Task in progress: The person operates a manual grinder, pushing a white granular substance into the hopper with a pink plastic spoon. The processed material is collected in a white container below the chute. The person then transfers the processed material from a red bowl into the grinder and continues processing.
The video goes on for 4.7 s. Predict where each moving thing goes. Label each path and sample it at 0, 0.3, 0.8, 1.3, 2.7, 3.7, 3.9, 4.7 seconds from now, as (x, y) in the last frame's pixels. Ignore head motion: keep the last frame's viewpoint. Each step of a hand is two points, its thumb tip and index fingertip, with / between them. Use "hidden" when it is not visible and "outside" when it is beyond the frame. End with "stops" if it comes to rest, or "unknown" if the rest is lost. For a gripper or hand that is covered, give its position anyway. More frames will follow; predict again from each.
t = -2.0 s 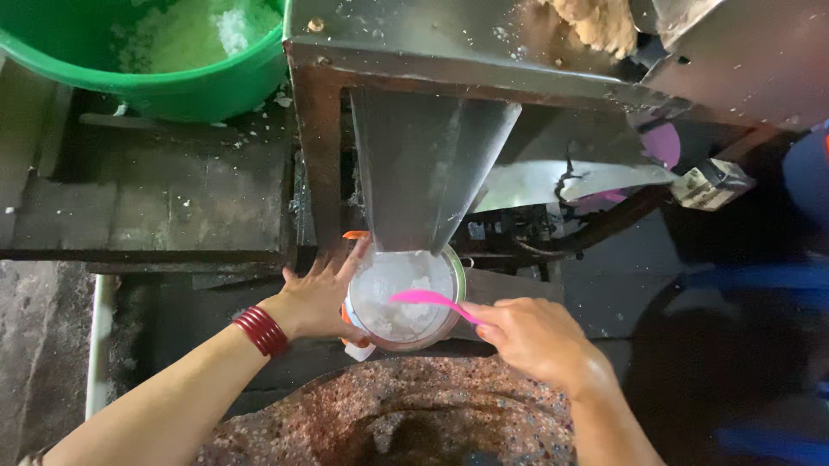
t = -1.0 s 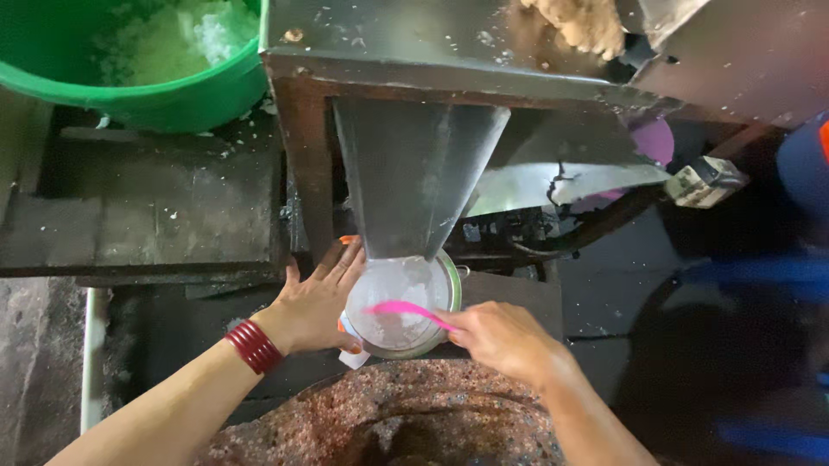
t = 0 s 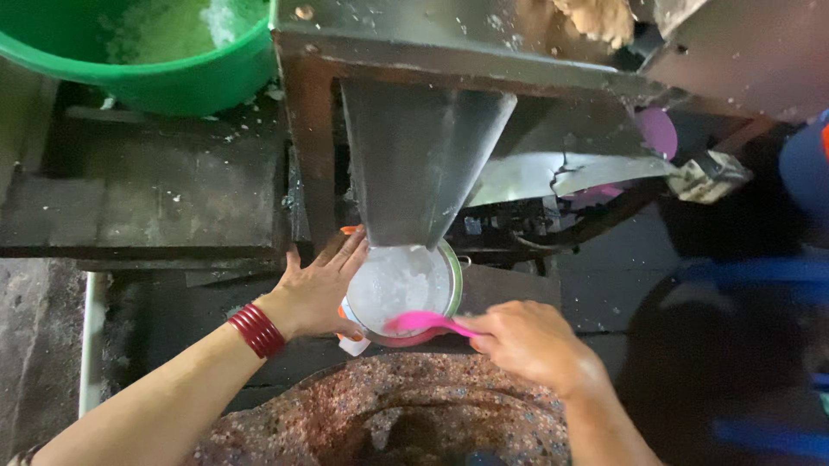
pink plastic spoon: (434, 320) (438, 256) (414, 291) (430, 259) (420, 298) (421, 278) (429, 309) (428, 283)
right hand: (475, 334)/(457, 315) (467, 301)/(455, 280) (460, 317)/(437, 292) (467, 297)/(452, 273) (468, 316)/(453, 301) (464, 308)/(447, 289) (472, 330)/(452, 310) (470, 305)/(456, 292)

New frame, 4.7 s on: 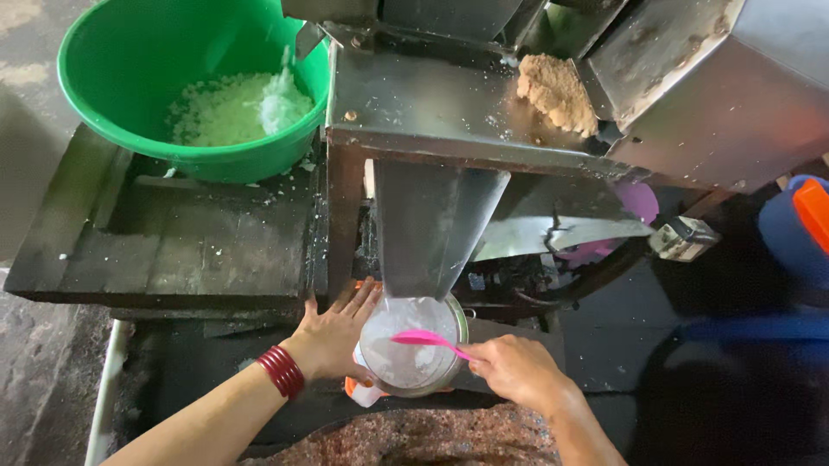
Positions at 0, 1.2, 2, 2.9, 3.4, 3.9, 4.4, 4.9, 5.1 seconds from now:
left hand: (369, 390)/(374, 288) (366, 391)/(371, 296) (361, 394)/(361, 296) (326, 398)/(326, 307) (340, 395)/(341, 302) (353, 391)/(354, 291) (361, 391)/(363, 286) stops
right hand: (474, 362)/(460, 349) (471, 365)/(460, 352) (474, 366)/(459, 350) (457, 363)/(447, 352) (471, 365)/(462, 350) (466, 374)/(454, 360) stops

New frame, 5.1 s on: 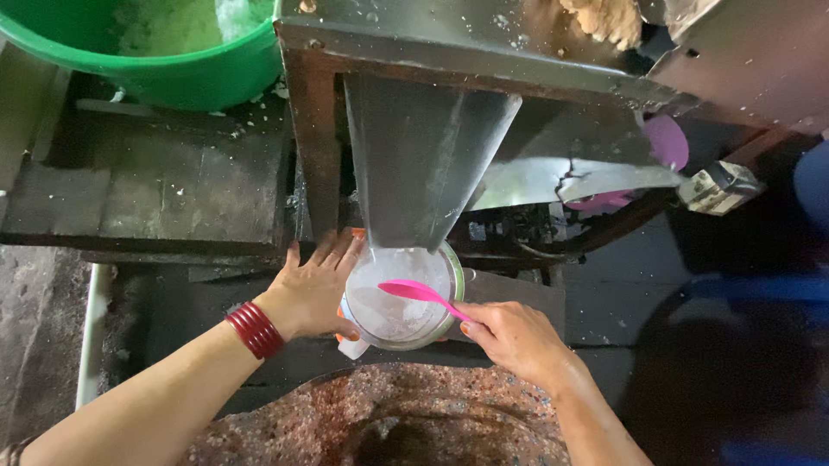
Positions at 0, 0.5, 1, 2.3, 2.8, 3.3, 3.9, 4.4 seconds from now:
pink plastic spoon: (426, 294) (425, 291) (433, 280) (431, 295) (447, 299) (438, 307) (430, 326) (431, 308)
right hand: (466, 326)/(456, 311) (463, 323)/(451, 305) (481, 310)/(451, 251) (484, 323)/(474, 254) (493, 329)/(486, 293) (474, 342)/(475, 333) (468, 353)/(460, 338) (473, 340)/(478, 347)

